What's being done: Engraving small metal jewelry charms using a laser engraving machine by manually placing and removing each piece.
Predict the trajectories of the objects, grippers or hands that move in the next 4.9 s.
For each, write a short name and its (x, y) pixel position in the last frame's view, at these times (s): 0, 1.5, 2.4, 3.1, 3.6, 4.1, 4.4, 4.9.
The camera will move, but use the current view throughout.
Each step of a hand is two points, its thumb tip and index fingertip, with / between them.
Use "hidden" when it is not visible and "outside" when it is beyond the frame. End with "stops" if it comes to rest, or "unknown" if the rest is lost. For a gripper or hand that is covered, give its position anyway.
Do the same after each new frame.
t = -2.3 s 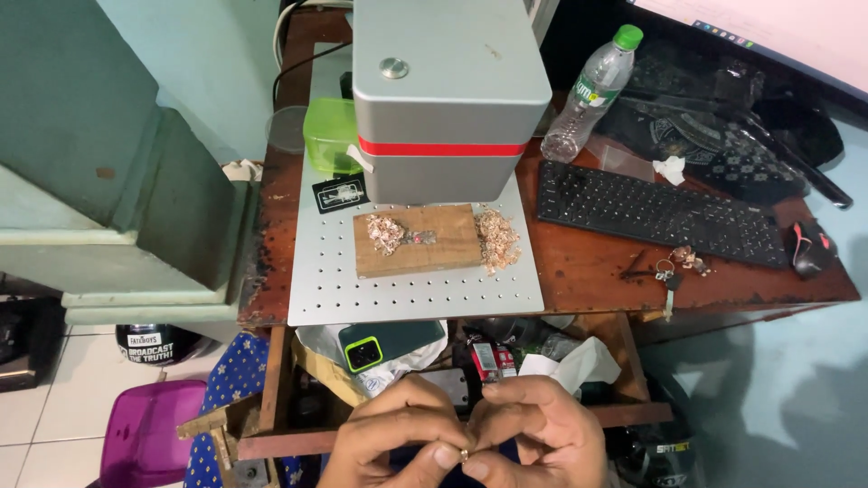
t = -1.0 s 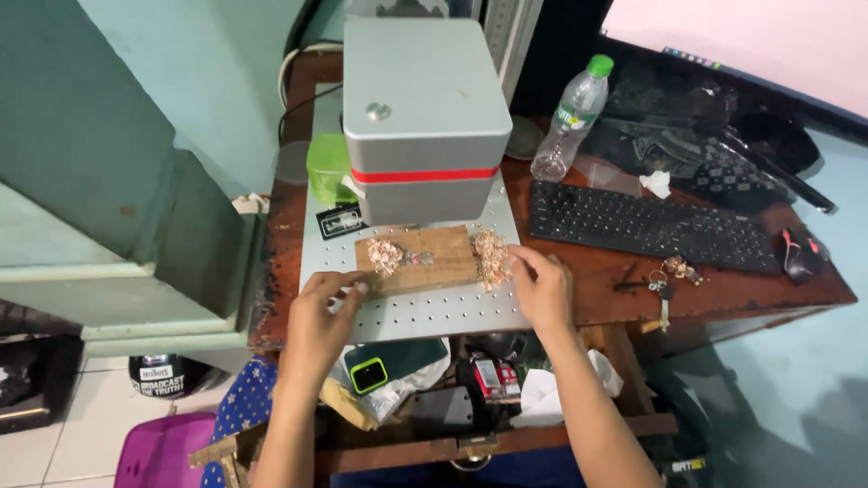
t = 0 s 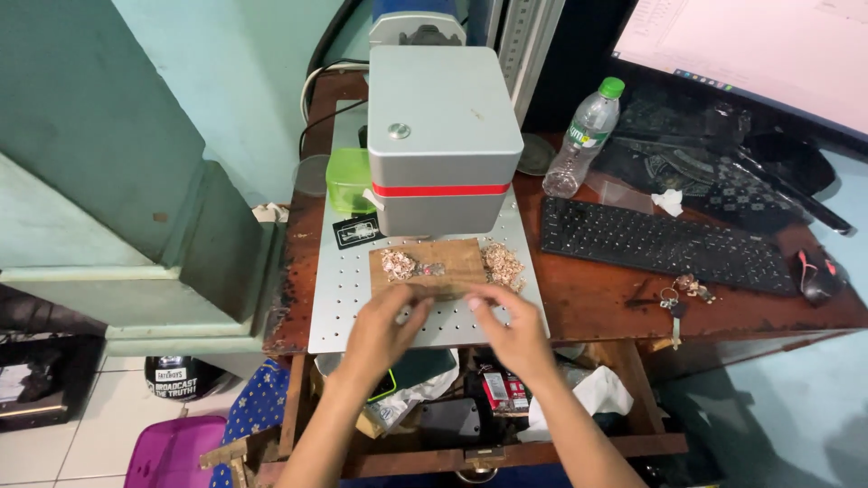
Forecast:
small rose-gold charm: (431, 296) (437, 271) (423, 268) stops
left hand: (434, 306)/(436, 298) (382, 303)/(382, 287) (358, 294)/(364, 284) (357, 293)/(361, 285) (392, 308)/(366, 272) stops
right hand: (470, 303)/(462, 289) (438, 280)/(436, 278) (431, 269)/(428, 269) (439, 250)/(435, 245) (473, 306)/(485, 259) (481, 298)/(483, 267) stops

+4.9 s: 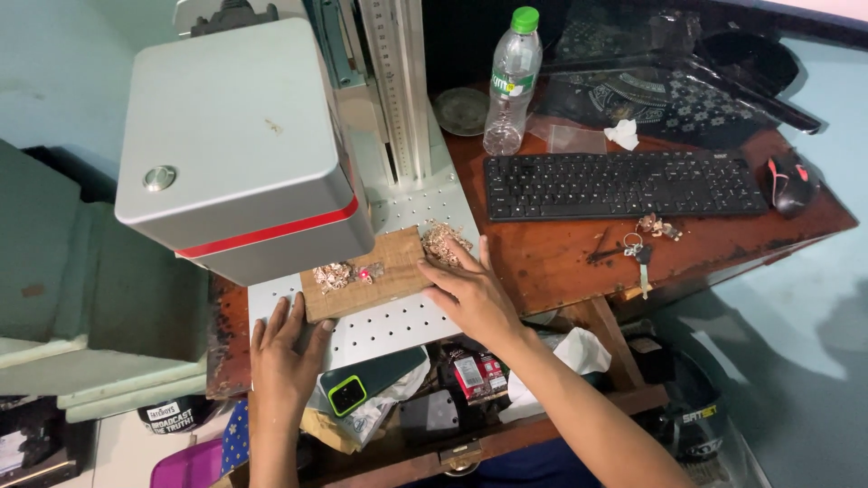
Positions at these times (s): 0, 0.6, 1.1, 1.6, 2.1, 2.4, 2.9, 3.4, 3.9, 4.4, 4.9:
small rose-gold charm: (364, 274) (364, 274) (365, 273) (448, 246) hidden hidden hidden hidden hidden hidden hidden
small rose-gold charm: hidden hidden hidden hidden (320, 291) (342, 311) (345, 319) (354, 319) (356, 327) (358, 312) (359, 293)
left hand: (328, 326)/(299, 295) (329, 330)/(296, 296) (328, 329)/(299, 293) (322, 303)/(317, 294) (314, 301)/(320, 299) (334, 320)/(340, 312) (342, 326)/(316, 282) (354, 332)/(331, 285) (360, 330)/(333, 306) (361, 317)/(347, 303) (361, 317)/(354, 298)
right hand: (425, 295)/(419, 264) (420, 295)/(420, 255) (363, 284)/(363, 273) (449, 255)/(446, 248) (405, 280)/(396, 266) (346, 322)/(336, 310) (345, 330)/(335, 322) (353, 326)/(347, 322) (360, 332)/(356, 327) (367, 313)/(368, 319) (365, 309)/(361, 295)

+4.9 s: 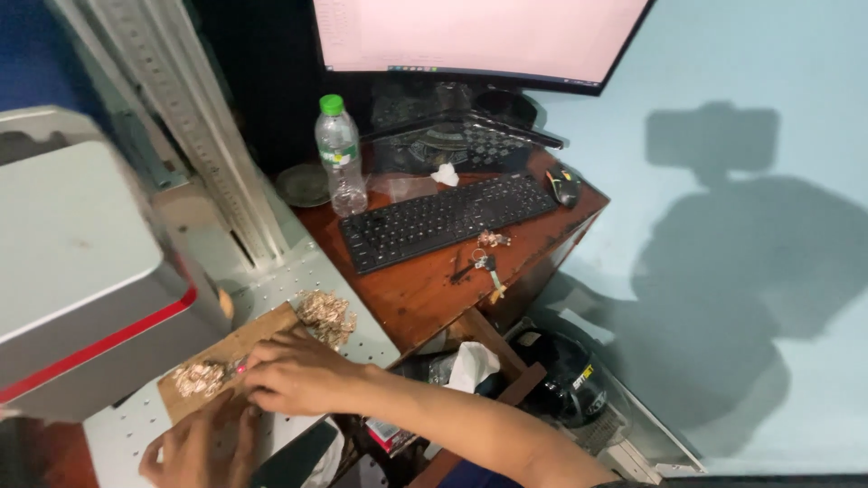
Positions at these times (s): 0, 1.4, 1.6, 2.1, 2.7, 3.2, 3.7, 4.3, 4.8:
small rose-gold charm: (244, 388) (240, 370) (236, 370) (239, 370) stops
left hand: (252, 412)/(239, 396) (198, 418)/(198, 416) (197, 419)/(197, 417) (197, 419)/(194, 416) (207, 434)/(145, 413) (219, 435)/(168, 414) (219, 435)/(168, 415) (224, 440)/(173, 420) (213, 445)/(172, 428)
right hand: (254, 400)/(246, 389) (240, 380)/(245, 380) (238, 381)/(243, 382) (238, 377)/(237, 375) (291, 363)/(278, 325) (316, 364)/(307, 324) stops

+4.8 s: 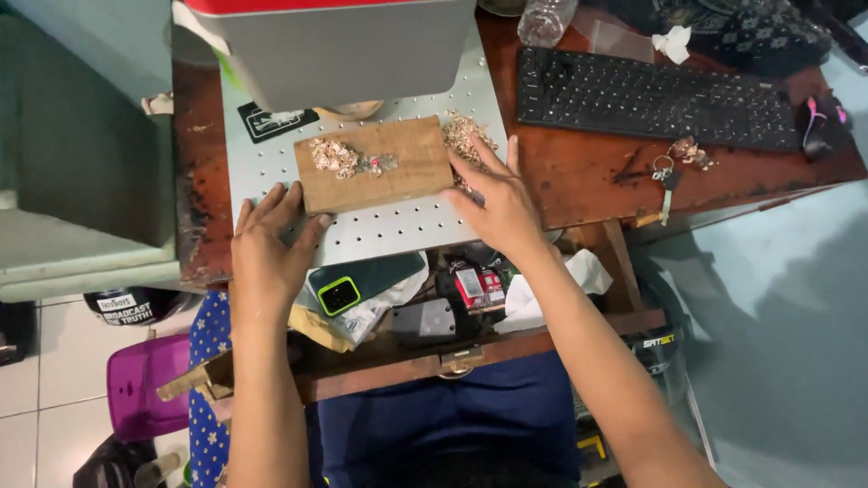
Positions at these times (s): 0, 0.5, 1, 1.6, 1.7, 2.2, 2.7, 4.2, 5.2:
small rose-gold charm: (374, 164) (374, 164) (374, 164) (374, 164) (374, 164) (374, 164) (374, 164) (448, 146) hidden
left hand: (328, 220)/(298, 185) (325, 217)/(297, 187) (327, 217)/(297, 185) (331, 219)/(299, 189) (330, 219)/(301, 188) (334, 224)/(306, 194) (330, 224)/(287, 186) (371, 210)/(342, 172) (346, 190)/(335, 190)
right hand: (446, 193)/(450, 152) (443, 192)/(450, 152) (444, 192)/(450, 150) (446, 193)/(452, 153) (446, 193)/(452, 153) (453, 197)/(454, 150) (452, 200)/(464, 142) (451, 157)/(452, 132) (362, 189)/(349, 176)

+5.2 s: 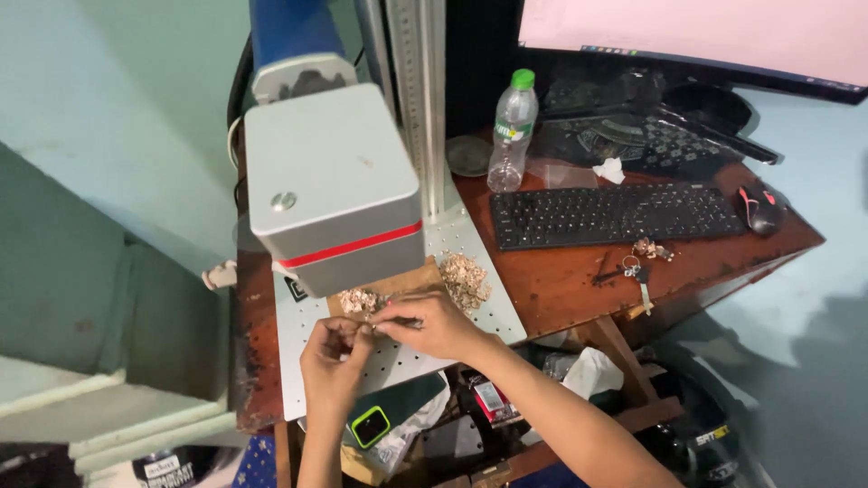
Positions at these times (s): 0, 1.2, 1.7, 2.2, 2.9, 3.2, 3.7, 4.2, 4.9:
small rose-gold charm: (372, 325) (386, 300) stops
left hand: (368, 330)/(359, 332) (376, 333)/(375, 320) (376, 334)/(374, 325) (350, 345)/(323, 321) (354, 350)/(330, 326) (352, 351)/(330, 324) (351, 350)/(331, 324) stops
right hand: (379, 329)/(369, 320) (385, 302)/(377, 303) (390, 299)/(392, 285) (428, 292)/(437, 267) (453, 323)/(445, 308) stops

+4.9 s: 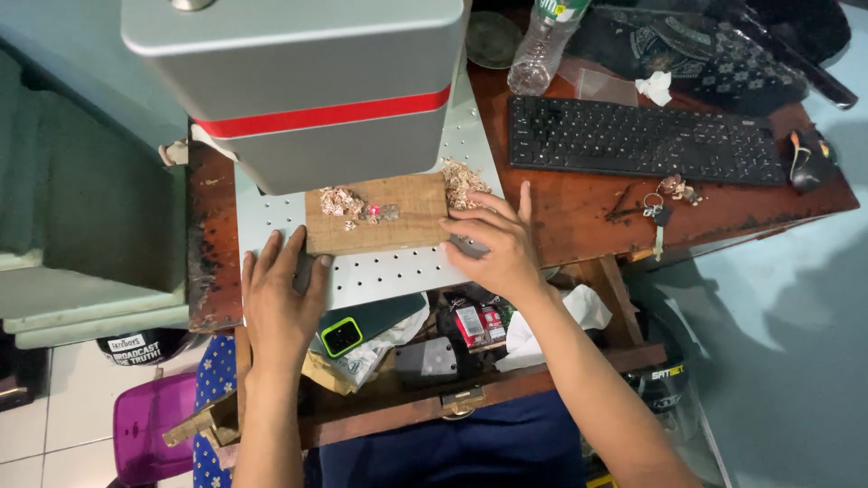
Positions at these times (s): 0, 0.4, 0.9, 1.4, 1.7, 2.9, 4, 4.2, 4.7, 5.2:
small rose-gold charm: (374, 211) (374, 211) (374, 211) (374, 211) (374, 211) (374, 200) (389, 219) (384, 226) (391, 341) (405, 411)
left hand: (327, 262)/(300, 231) (328, 262)/(304, 234) (328, 262)/(304, 234) (330, 262)/(303, 232) (331, 263)/(300, 231) (329, 265)/(293, 227) (360, 280)/(350, 250) (364, 284)/(355, 255) (386, 343)/(395, 339) (405, 413)/(408, 410)
right hand: (446, 243)/(441, 228) (448, 241)/(442, 226) (448, 242)/(442, 226) (447, 243)/(443, 219) (447, 242)/(446, 215) (386, 209)/(374, 204) (394, 224)/(390, 211) (389, 237)/(391, 224) (395, 337)/(392, 329) (410, 424)/(406, 407)

